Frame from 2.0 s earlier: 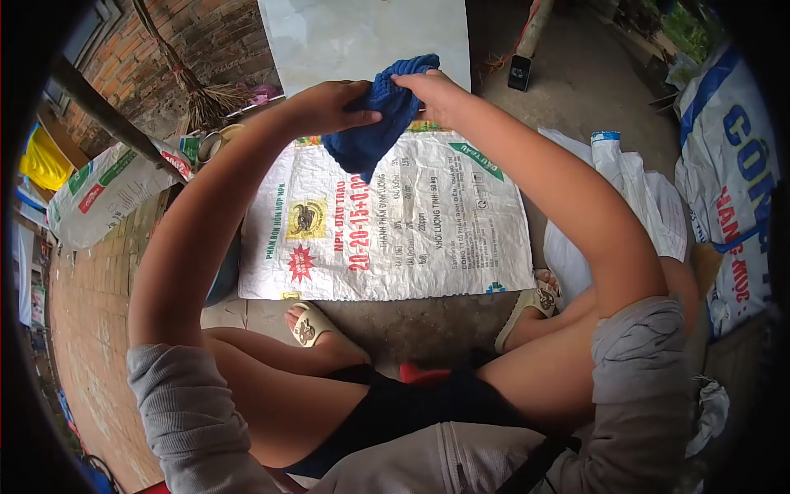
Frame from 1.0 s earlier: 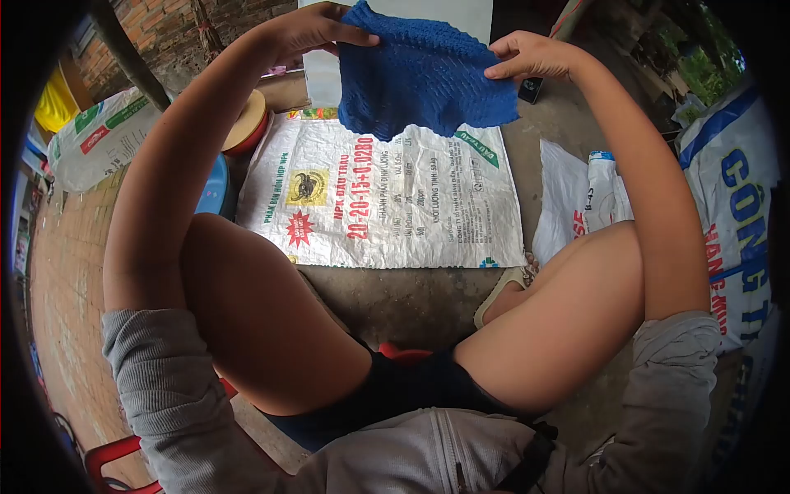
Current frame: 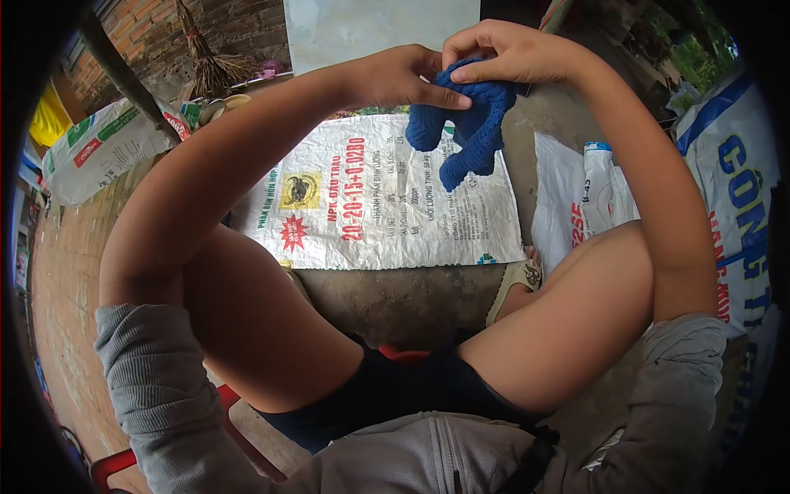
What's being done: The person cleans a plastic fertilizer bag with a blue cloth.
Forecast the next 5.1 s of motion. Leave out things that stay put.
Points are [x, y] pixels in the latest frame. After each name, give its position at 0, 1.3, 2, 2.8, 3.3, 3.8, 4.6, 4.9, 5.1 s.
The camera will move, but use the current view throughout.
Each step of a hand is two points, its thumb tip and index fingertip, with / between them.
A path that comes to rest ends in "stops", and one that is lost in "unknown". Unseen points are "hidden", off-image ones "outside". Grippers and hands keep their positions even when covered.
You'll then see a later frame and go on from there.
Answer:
blue cloth: [470, 120] [421, 112] [411, 126] [421, 135] [413, 139] [430, 145] [408, 98] [424, 107] [424, 121]
left hand: [467, 109]/[451, 86] [427, 51]/[434, 76] [404, 103]/[404, 107] [424, 91]/[415, 90] [424, 104]/[413, 104] [418, 132]/[418, 130] [419, 70]/[406, 82] [436, 99]/[430, 91] [422, 107]/[426, 99]
right hand: [452, 81]/[454, 80] [427, 65]/[422, 78] [444, 97]/[438, 104] [423, 110]/[419, 100] [424, 116]/[421, 115] [441, 108]/[426, 102] [422, 115]/[432, 54] [422, 113]/[420, 85] [423, 111]/[418, 104]

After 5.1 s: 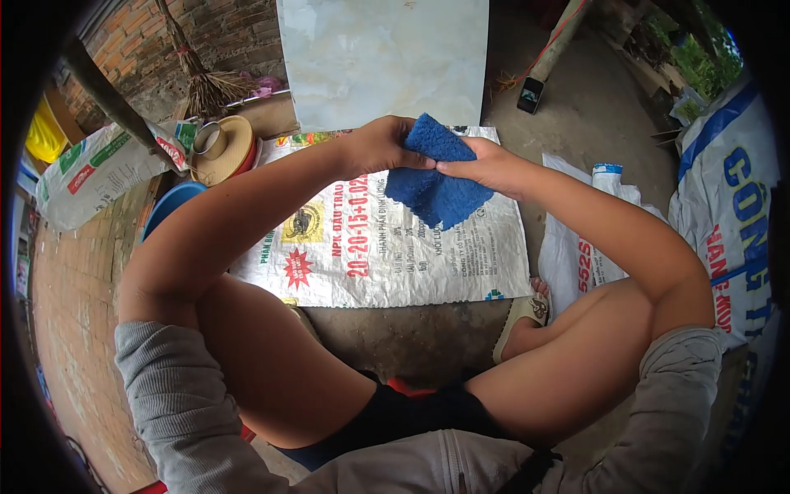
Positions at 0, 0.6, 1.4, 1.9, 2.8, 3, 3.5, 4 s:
blue cloth: [438, 177] [497, 160] [409, 247] [411, 247] [386, 199] [385, 216] [491, 166] [382, 196]
left hand: [437, 164]/[439, 148] [368, 196]/[383, 168] [358, 230]/[360, 202] [388, 162]/[386, 147] [367, 224]/[350, 210] [367, 225]/[352, 210] unknown
right hand: [437, 167]/[431, 151] [490, 151]/[486, 151] [424, 260]/[402, 245] [410, 271]/[407, 240] [393, 213]/[379, 190] [394, 228]/[372, 218] [488, 178]/[496, 157] [388, 208]/[369, 201]

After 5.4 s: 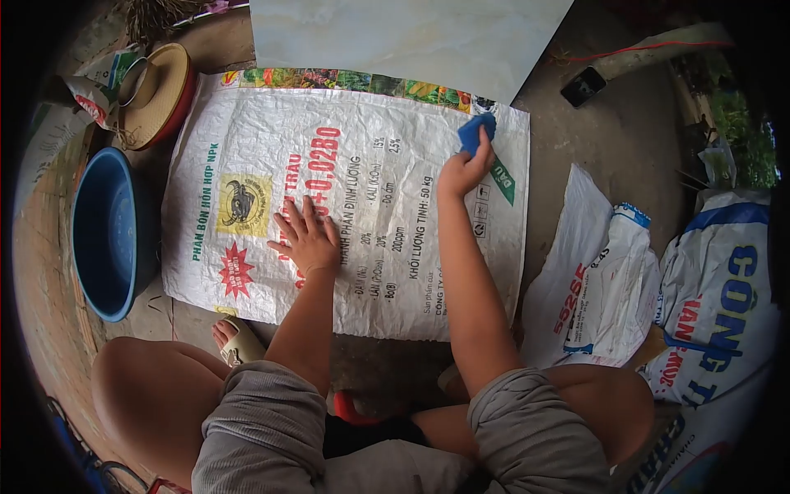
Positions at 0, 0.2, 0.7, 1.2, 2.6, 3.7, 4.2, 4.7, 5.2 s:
blue cloth: [476, 132] [337, 178] [481, 158] [374, 164] [435, 149] [333, 141] [319, 193] [315, 188] [316, 181]
right hand: [469, 154]/[481, 128] [329, 209]/[307, 193] [471, 184]/[474, 159] [360, 199]/[346, 177] [426, 175]/[428, 150] [406, 164]/[412, 148] [383, 226]/[400, 201] [398, 204]/[434, 196] [398, 202]/[433, 194]

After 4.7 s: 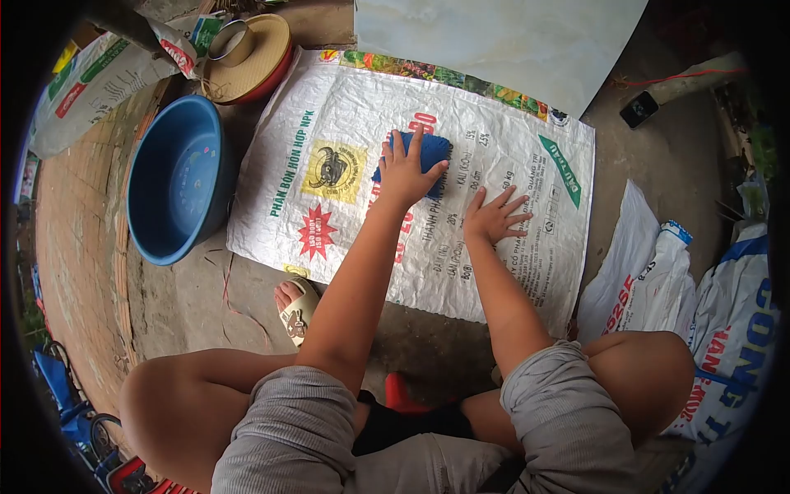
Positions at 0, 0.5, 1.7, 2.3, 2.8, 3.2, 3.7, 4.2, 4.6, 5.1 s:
blue cloth: [417, 161] [411, 159] [411, 133] [456, 153] [389, 137] [348, 132] [413, 142] [429, 127] [423, 118] [427, 126]
left hand: [447, 166]/[419, 125] [442, 179]/[447, 153] [402, 158]/[421, 143] [465, 180]/[488, 166] [397, 158]/[416, 143] [361, 141]/[376, 114] [419, 165]/[443, 148] [441, 149]/[463, 127] [421, 142]/[443, 126] [440, 152]/[462, 125]

